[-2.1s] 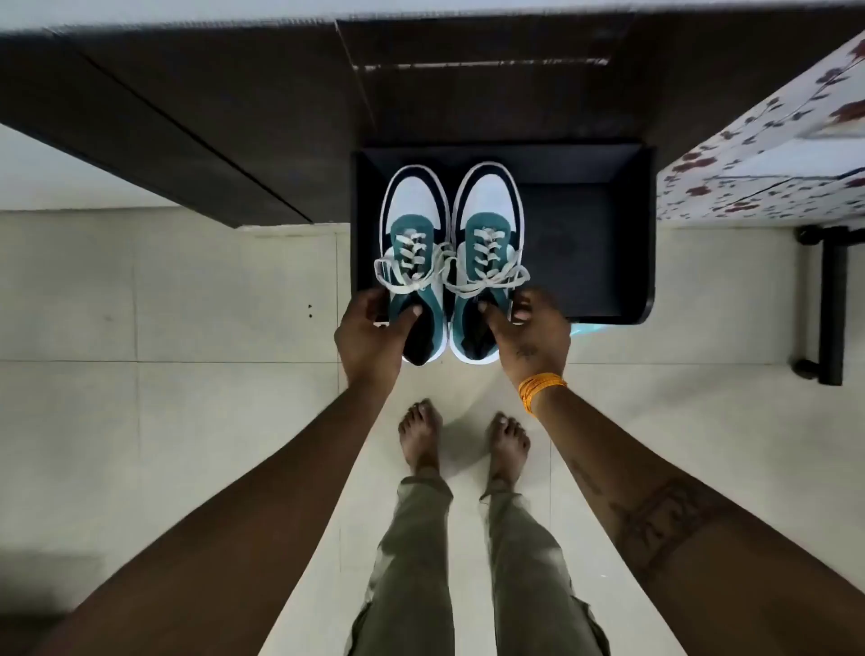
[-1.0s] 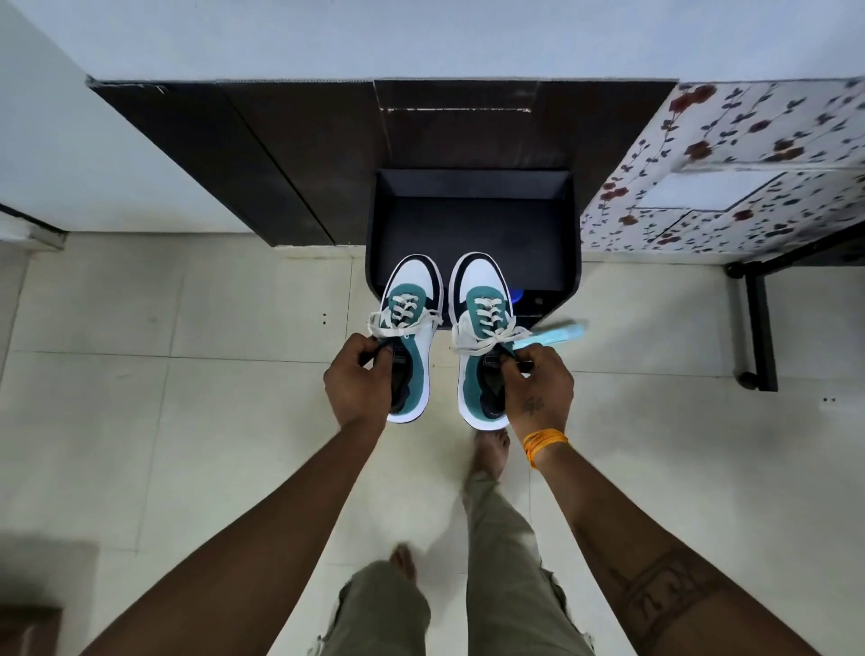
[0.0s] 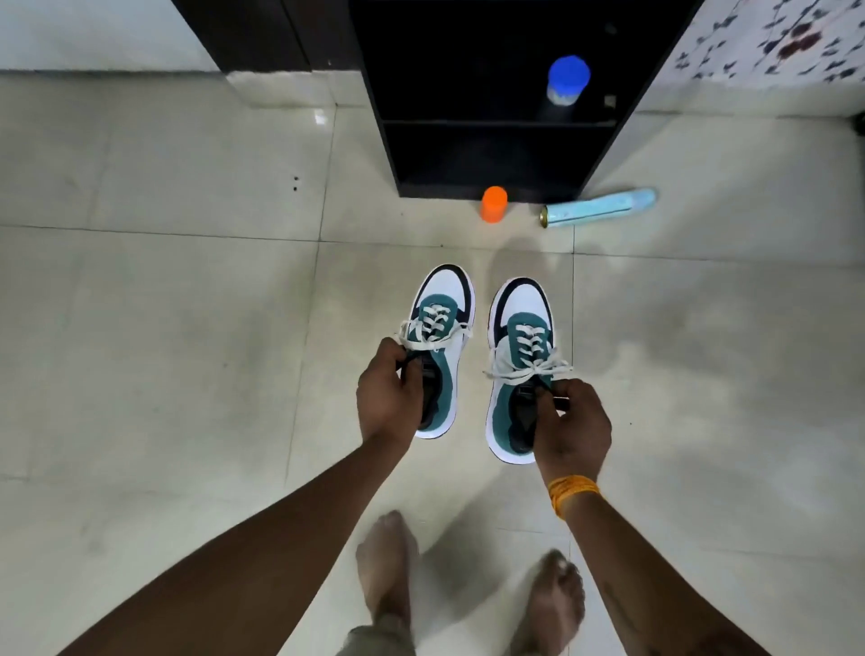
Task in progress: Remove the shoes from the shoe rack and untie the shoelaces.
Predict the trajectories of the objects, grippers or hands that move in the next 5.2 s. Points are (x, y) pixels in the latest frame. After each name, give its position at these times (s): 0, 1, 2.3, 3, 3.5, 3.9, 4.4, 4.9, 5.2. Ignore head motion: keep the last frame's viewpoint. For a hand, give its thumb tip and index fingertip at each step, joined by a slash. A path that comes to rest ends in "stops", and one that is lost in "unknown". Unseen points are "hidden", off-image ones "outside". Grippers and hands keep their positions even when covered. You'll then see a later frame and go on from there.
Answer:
white and teal sneaker: (435, 352) (432, 362) (424, 377) stops
white shoelace: (432, 329) (431, 351) (426, 359) (427, 356) (427, 355) (427, 359) (427, 359) (425, 364) (426, 367)
left hand: (408, 365)/(408, 367) (423, 382)/(414, 382) (396, 368)/(412, 362) (385, 349)/(389, 349) (383, 353)/(394, 333) (405, 357)/(402, 359) (406, 361)/(401, 363) (408, 363)/(408, 361) (415, 366)/(418, 365)
right hand: (544, 392)/(546, 395) (447, 388)/(450, 379) (443, 354)/(441, 357) (454, 365)/(457, 359) (459, 365)/(464, 361) (449, 359)/(454, 359) (449, 361)/(452, 357) (444, 363)/(447, 357) (443, 364)/(445, 358)

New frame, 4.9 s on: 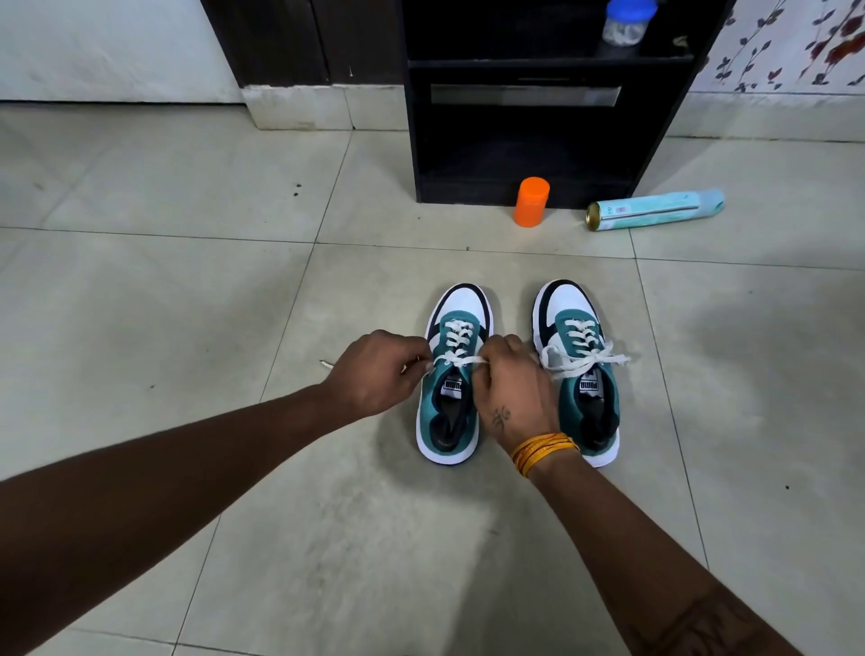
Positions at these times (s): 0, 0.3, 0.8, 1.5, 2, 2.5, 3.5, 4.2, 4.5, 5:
left hand: (426, 362)/(426, 363) (438, 362)/(443, 363) (448, 360)/(443, 361) (436, 355)/(433, 355) (440, 351)/(438, 346) (412, 348)/(409, 346) (413, 363)/(422, 355) (389, 349)/(366, 364) (441, 385)/(418, 379) (424, 363)/(409, 379)
right hand: (483, 362)/(487, 355) (485, 356)/(485, 353) (466, 366)/(457, 358) (472, 356)/(471, 353) (473, 350)/(477, 343) (477, 353)/(490, 346) (470, 345)/(467, 342) (505, 366)/(518, 363) (459, 381)/(479, 384) (480, 358)/(489, 372)

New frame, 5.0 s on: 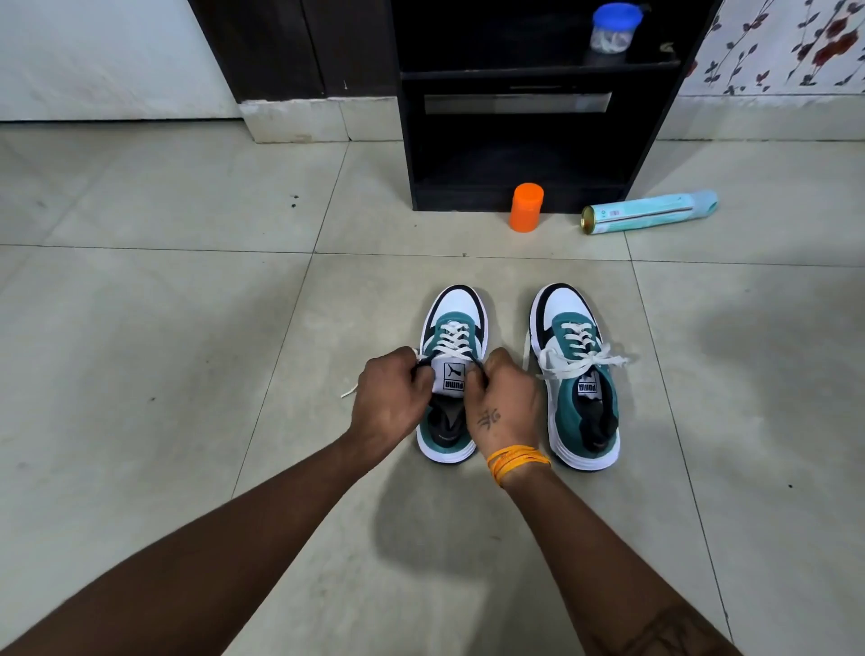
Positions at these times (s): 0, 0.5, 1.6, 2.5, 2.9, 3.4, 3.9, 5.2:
white shoelace: (453, 345) (453, 345) (448, 356) (438, 357) (438, 357) (436, 357) (449, 353) (444, 353)
left hand: (422, 370)/(408, 386) (440, 382)/(424, 374) (426, 376)/(434, 365) (391, 351)/(391, 341) (397, 351)/(395, 353) (387, 358)/(388, 372) (438, 387)/(421, 385) (429, 385)/(418, 389)
right hand: (478, 363)/(487, 376) (463, 382)/(478, 394) (460, 381)/(477, 393) (461, 381)/(479, 395) (460, 382)/(477, 394) (461, 382)/(479, 395) (465, 365)/(463, 351) (466, 374)/(450, 330)

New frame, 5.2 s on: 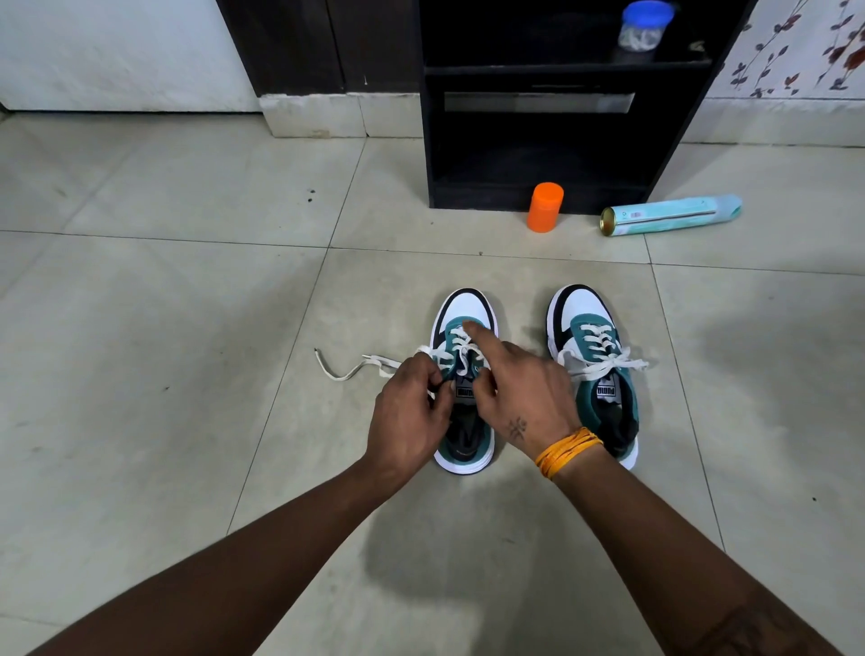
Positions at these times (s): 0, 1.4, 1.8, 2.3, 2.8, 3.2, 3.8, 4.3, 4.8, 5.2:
left hand: (445, 382)/(434, 386) (447, 383)/(436, 387) (447, 382)/(435, 386) (447, 383)/(433, 387) (442, 371)/(429, 381) (449, 377)/(430, 397) (455, 338)/(450, 346) (451, 340)/(453, 346) (442, 359)/(457, 352) (428, 362)/(452, 339)
right hand: (484, 373)/(469, 327) (504, 369)/(493, 333) (518, 371)/(528, 368) (516, 366)/(526, 365) (489, 371)/(500, 376) (492, 377)/(499, 385) (488, 385)/(497, 392) stops

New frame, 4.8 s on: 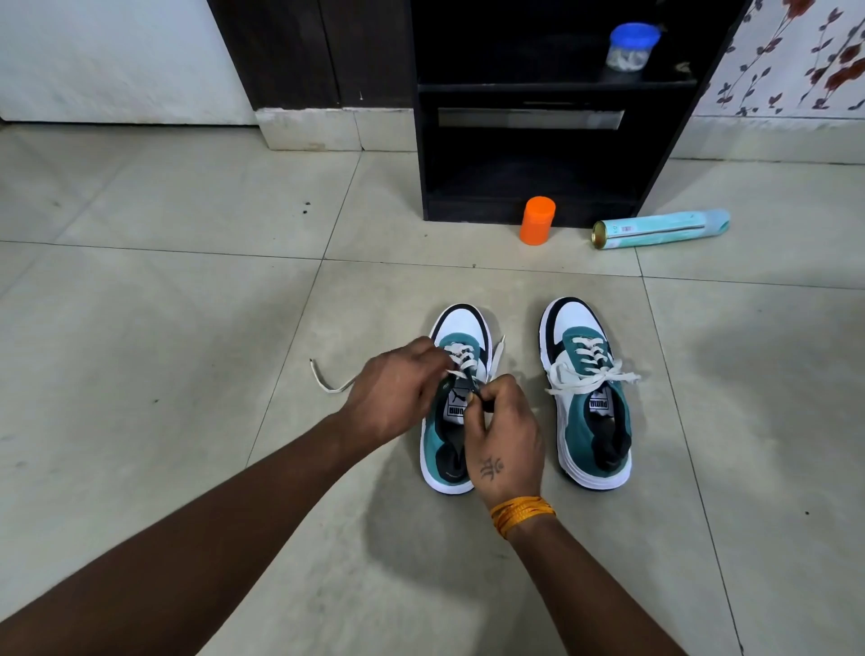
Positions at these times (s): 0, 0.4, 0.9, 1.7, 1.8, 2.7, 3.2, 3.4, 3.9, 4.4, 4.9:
left hand: (435, 372)/(449, 364) (421, 375)/(444, 352) (430, 372)/(444, 359) (436, 381)/(416, 382) (454, 401)/(430, 405) (434, 395)/(420, 405) stops
right hand: (478, 400)/(486, 405) (476, 400)/(484, 404) (474, 401)/(484, 404) (477, 366)/(478, 367) (472, 367)/(463, 354) (499, 352)/(501, 350) (509, 360)/(514, 358) (479, 369)/(473, 350) (483, 370)/(474, 351) (470, 368)/(466, 356) (475, 369)/(469, 354)

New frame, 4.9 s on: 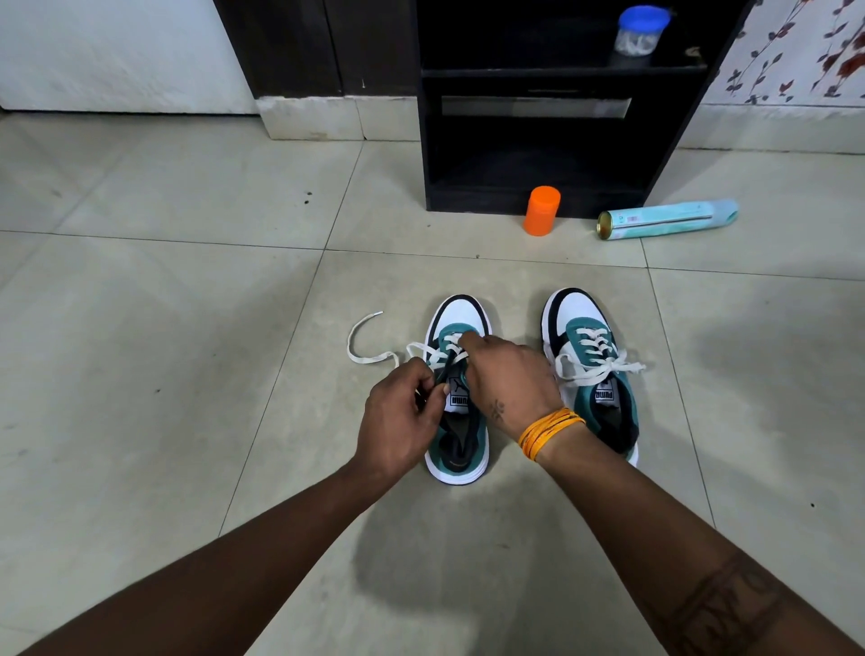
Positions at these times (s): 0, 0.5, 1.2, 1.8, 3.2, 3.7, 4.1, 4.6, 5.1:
left hand: (441, 384)/(424, 397) (445, 371)/(423, 393) (438, 335)/(439, 334) (432, 341)/(439, 326) (406, 334)/(412, 339) (403, 336)/(403, 344) (423, 337)/(424, 334) (428, 335)/(433, 339) (427, 320)/(423, 336)
right hand: (478, 359)/(472, 344) (473, 370)/(486, 364) (478, 391)/(476, 375) (480, 393)/(478, 373) (482, 394)/(478, 375) stops

